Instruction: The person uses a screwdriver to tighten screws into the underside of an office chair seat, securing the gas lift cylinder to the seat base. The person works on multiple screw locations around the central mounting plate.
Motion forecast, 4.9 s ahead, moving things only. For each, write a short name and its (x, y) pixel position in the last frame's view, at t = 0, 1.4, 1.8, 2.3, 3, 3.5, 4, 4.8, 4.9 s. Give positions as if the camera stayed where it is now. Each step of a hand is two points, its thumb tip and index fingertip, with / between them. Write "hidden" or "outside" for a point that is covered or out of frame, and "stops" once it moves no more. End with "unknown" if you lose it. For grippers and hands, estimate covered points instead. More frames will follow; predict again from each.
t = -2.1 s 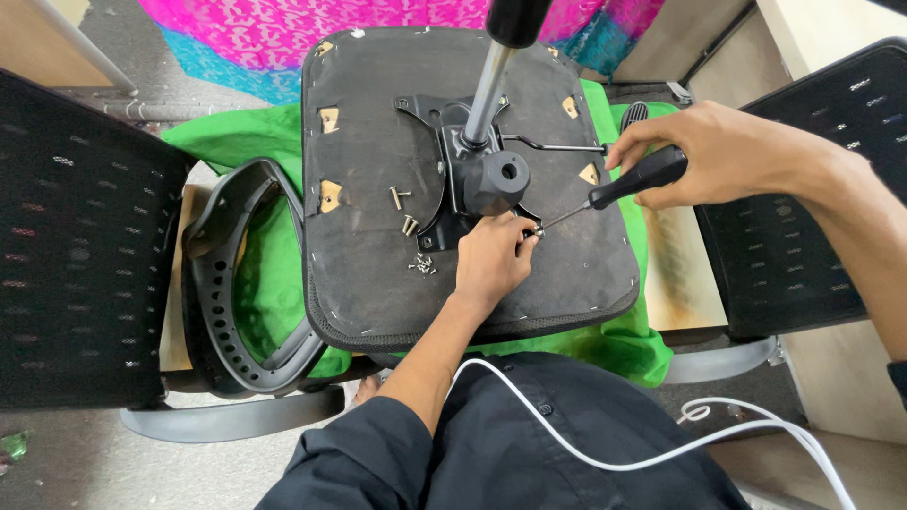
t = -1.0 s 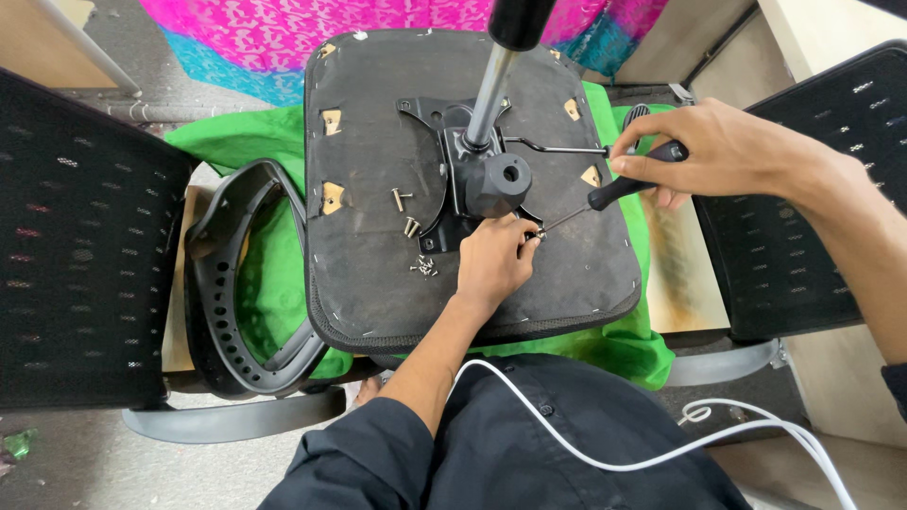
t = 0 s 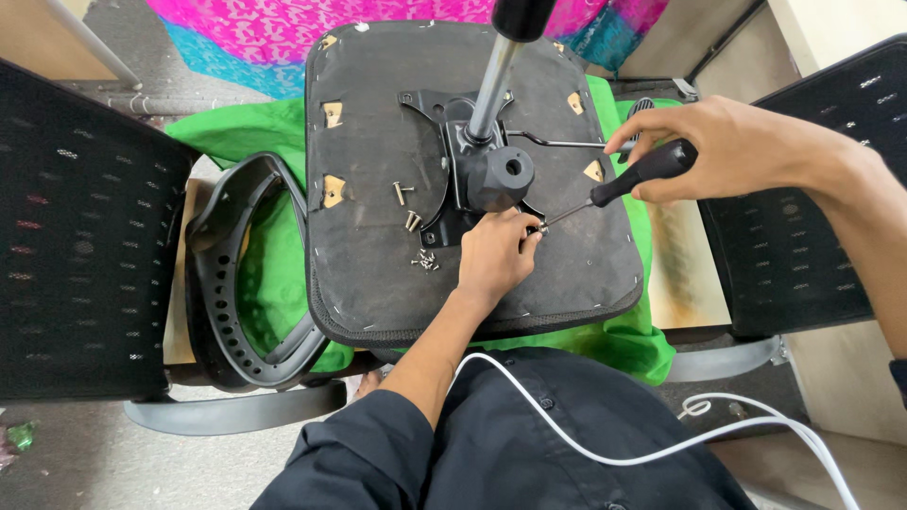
right hand: (635, 196)/(615, 148) (638, 202)/(606, 151) (614, 178)/(617, 156) (619, 214)/(601, 160) (622, 206)/(612, 159) (635, 198)/(618, 154) (629, 187)/(622, 141) (633, 198)/(622, 158) (637, 205)/(615, 159)

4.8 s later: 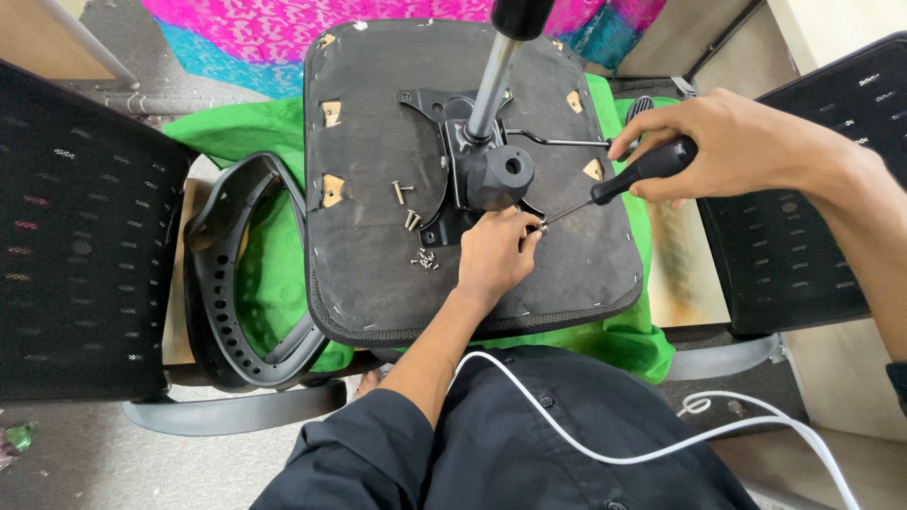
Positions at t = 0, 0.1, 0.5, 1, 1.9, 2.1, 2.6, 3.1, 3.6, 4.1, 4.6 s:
right hand: (632, 196)/(621, 156) (636, 203)/(614, 157) (614, 191)/(617, 159) (621, 190)/(621, 147) (619, 161)/(629, 157) (621, 181)/(618, 150) (610, 190)/(620, 153) (641, 194)/(619, 154) (621, 174)/(627, 147) (620, 165)/(631, 153) (640, 201)/(611, 159)

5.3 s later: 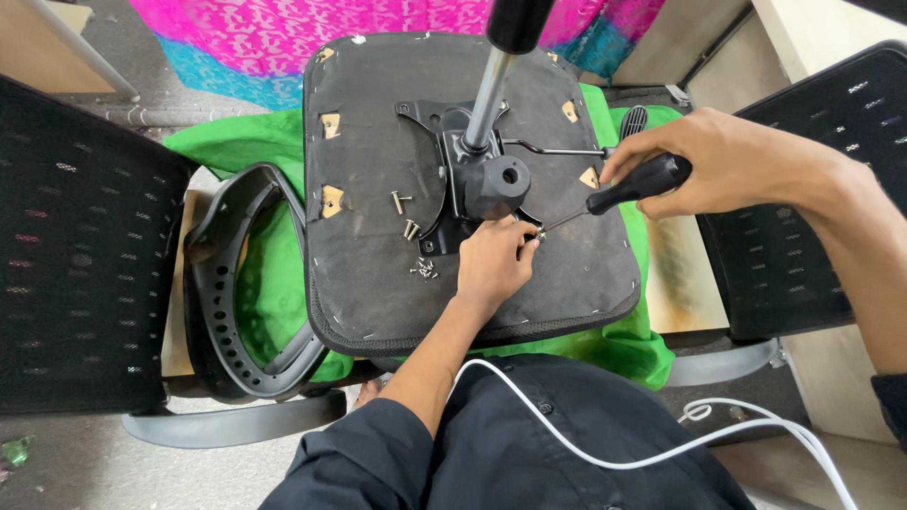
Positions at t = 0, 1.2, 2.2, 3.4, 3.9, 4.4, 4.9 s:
right hand: (636, 214)/(605, 174) (621, 196)/(610, 158) (617, 190)/(624, 150) (637, 201)/(609, 141) (624, 197)/(614, 145) (618, 181)/(615, 143) (620, 181)/(613, 132)

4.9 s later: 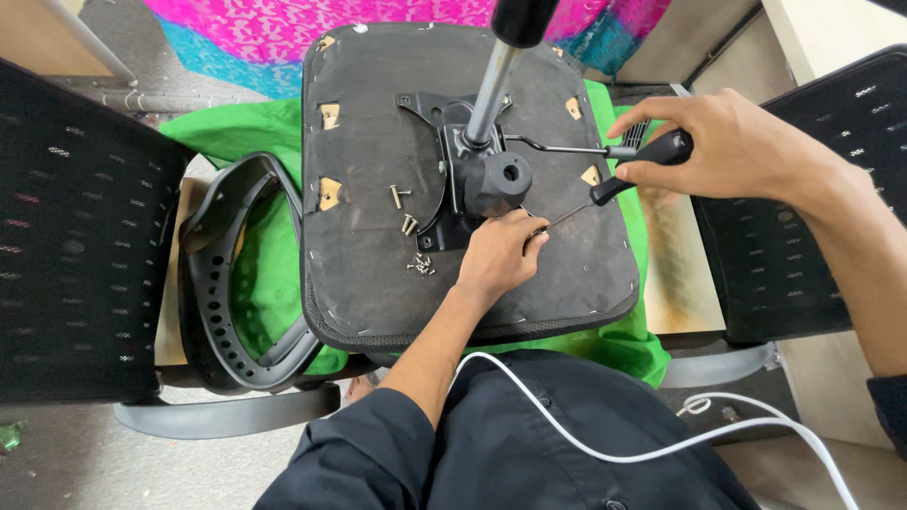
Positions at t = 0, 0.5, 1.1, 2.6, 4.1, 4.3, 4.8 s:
right hand: (622, 178)/(617, 128) (615, 173)/(625, 146) (630, 164)/(637, 152) (617, 175)/(627, 140) (626, 181)/(621, 142) (641, 197)/(612, 148) (623, 179)/(626, 147)

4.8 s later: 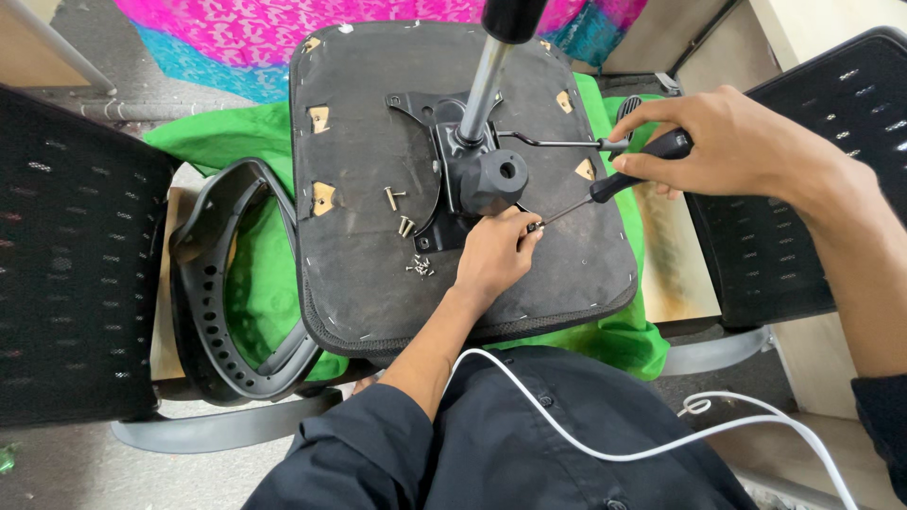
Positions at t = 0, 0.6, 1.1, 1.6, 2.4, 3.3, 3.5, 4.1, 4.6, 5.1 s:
right hand: (618, 172)/(619, 139) (615, 170)/(612, 134) (635, 199)/(609, 157) (613, 179)/(628, 158) (616, 169)/(624, 151) (619, 179)/(622, 142) (625, 194)/(613, 147) (613, 177)/(621, 135) (629, 205)/(603, 144) (630, 189)/(615, 135)

